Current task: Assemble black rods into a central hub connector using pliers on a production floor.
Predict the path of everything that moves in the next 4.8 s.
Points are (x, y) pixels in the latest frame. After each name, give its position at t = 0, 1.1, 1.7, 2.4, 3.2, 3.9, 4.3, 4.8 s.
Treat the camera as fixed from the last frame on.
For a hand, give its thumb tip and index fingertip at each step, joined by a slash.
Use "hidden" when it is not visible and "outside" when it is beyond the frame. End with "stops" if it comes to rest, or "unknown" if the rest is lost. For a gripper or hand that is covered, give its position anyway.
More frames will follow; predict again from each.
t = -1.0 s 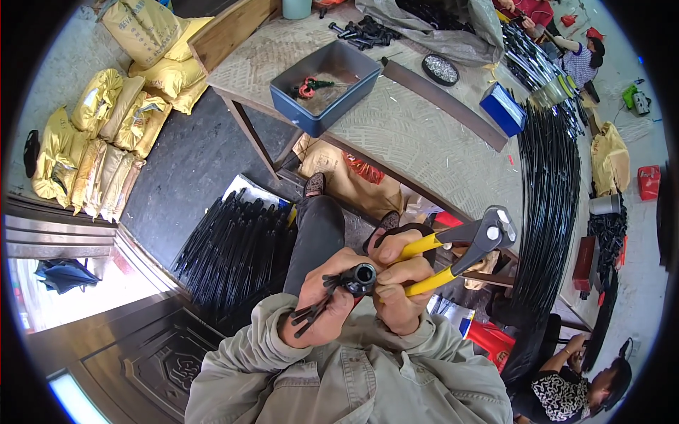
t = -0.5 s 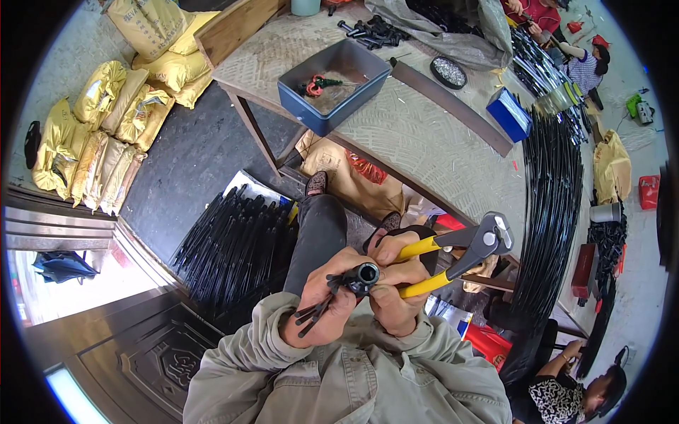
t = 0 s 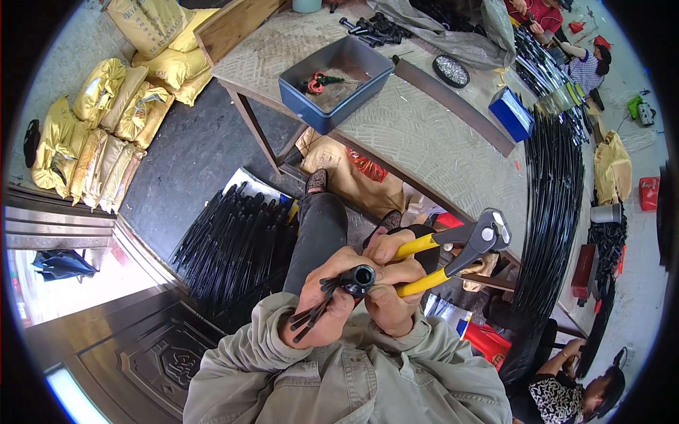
black hub connector with rods: (347, 283) (346, 296) (353, 291) (356, 297) (315, 270) (342, 289) (319, 290) (328, 302)
yellow-handled end-cutting pliers: (453, 250) (439, 264) (468, 267) (465, 285) (411, 288) (411, 291) (386, 295) (408, 313)
left hand: (355, 292)/(372, 270) (355, 301)/(372, 270) (362, 300)/(377, 273) (369, 312)/(380, 280) (315, 283)/(357, 263) (347, 308)/(371, 263) (326, 311)/(349, 264) (325, 317)/(361, 288)
right hand: (363, 289)/(375, 277) (371, 273)/(383, 268) (379, 280)/(384, 276) (371, 297)/(380, 291) (422, 289)/(424, 279) (451, 291)/(446, 258) (425, 309)/(418, 290) (445, 337)/(433, 319)

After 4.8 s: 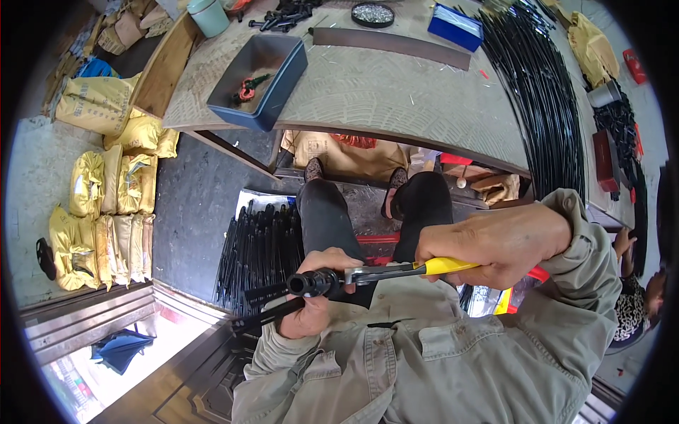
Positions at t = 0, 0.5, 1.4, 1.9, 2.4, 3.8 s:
black hub connector with rods: (312, 284) (356, 306) (264, 306) (291, 314) (303, 320) (296, 300)
yellow-handled end-cutting pliers: (403, 270) (414, 282) (355, 279) (366, 284) (367, 283) (376, 280)
left hand: (304, 300)/(349, 260) (348, 333)/(372, 270) (310, 346)/(296, 275) (347, 337)/(321, 285) (351, 335)/(325, 295) (297, 327)/(332, 264)
right hand: (454, 285)/(432, 269) (438, 269)/(432, 261) (388, 274)/(367, 262) (393, 279)/(383, 268) (396, 275)/(391, 263) (415, 286)/(388, 272)

